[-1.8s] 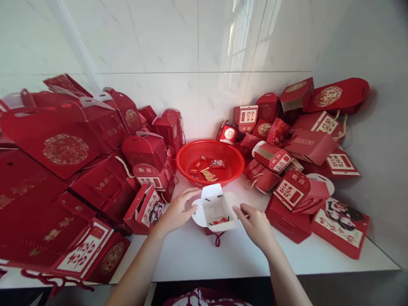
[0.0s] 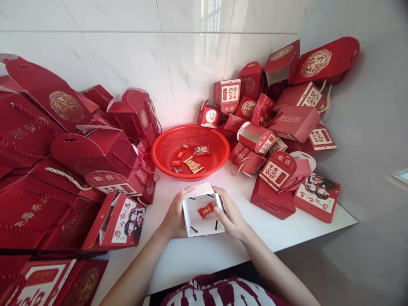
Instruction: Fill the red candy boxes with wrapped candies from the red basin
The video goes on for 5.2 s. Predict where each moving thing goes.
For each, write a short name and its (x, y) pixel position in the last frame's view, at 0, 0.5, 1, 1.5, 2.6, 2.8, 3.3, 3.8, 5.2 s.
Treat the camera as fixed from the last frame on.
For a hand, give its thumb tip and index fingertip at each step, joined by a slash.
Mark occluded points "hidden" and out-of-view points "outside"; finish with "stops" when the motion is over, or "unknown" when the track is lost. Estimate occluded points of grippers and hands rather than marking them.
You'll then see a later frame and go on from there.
open red candy box with white interior: (203, 212) (201, 198) (199, 199) (200, 199) (199, 202) (201, 202) (200, 200) (198, 197) (199, 197)
yellow patterned snack packet: (193, 165) (193, 165) (192, 156) (191, 144) (206, 133) (206, 142) (193, 160) stops
left hand: (204, 238)/(187, 187) (200, 219)/(191, 184) (198, 220)/(189, 182) (199, 218)/(189, 181) (198, 227)/(182, 185) (200, 227)/(183, 184) (199, 223)/(187, 184) (199, 217)/(187, 181) (200, 214)/(190, 183)
right hand: (216, 207)/(210, 189) (198, 148)/(199, 149) unknown

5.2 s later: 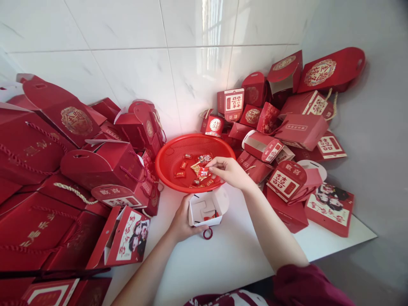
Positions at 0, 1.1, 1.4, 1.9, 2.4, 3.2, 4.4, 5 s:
open red candy box with white interior: (206, 208) (210, 218) (211, 219) (208, 217) (211, 217) (207, 214) stops
small red wrapped candy: (203, 173) (224, 205) (308, 216) (207, 214) stops
left hand: (207, 227)/(196, 193) (209, 245)/(199, 199) (209, 246)/(200, 201) (208, 244)/(197, 196) (210, 244)/(200, 198) (209, 241)/(199, 197) stops
right hand: (209, 169)/(207, 169) (228, 196)/(232, 194) (262, 192)/(262, 191) (218, 199)/(212, 201) (220, 169)/(215, 172) (199, 173)/(193, 176) (202, 164)/(203, 160) (207, 163)/(207, 156)

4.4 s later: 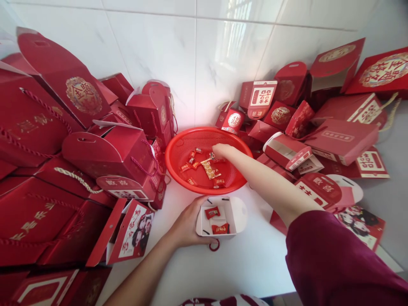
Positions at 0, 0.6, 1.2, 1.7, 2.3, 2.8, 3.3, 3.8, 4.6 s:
open red candy box with white interior: (217, 217) (217, 217) (224, 226) stops
red snack packet with cartoon couple: (216, 157) (216, 152) (232, 159) (216, 168) (219, 162) (223, 161) (225, 163) (233, 160) (218, 168)
left hand: (215, 246)/(209, 197) (216, 246)/(210, 197) (206, 221)/(205, 205) (209, 164)/(213, 163) (220, 175)/(220, 166) (220, 174)/(223, 169) (219, 177)/(223, 172) (225, 178)/(224, 169) (201, 160)/(204, 156)
right hand: (213, 160)/(214, 156) (219, 159)/(220, 152) (231, 166)/(226, 162) (214, 181)/(215, 174) (230, 166)/(233, 175) (231, 167)/(226, 178) (232, 169)/(227, 184) (226, 173)/(223, 184) (225, 174)/(221, 179)

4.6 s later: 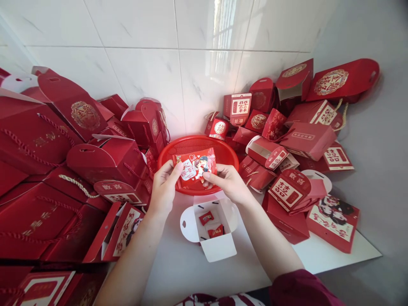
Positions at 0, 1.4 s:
left hand: (183, 163)/(187, 160) (206, 176)/(202, 168)

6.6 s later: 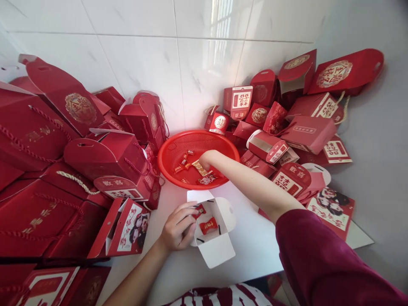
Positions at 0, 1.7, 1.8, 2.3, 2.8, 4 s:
left hand: (193, 225)/(197, 227) (197, 217)/(202, 221) stops
right hand: (203, 174)/(201, 170) (205, 183)/(210, 176) (210, 187)/(210, 179) (208, 183)/(207, 171) unknown

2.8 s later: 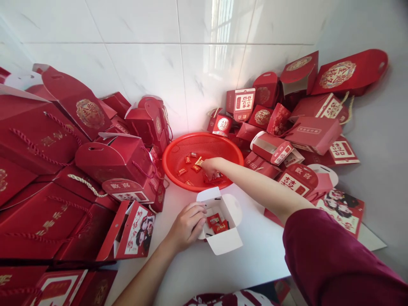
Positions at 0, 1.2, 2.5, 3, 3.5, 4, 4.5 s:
small red wrapped candy: hidden hidden hidden (187, 149) (233, 198) (235, 198) (228, 201)

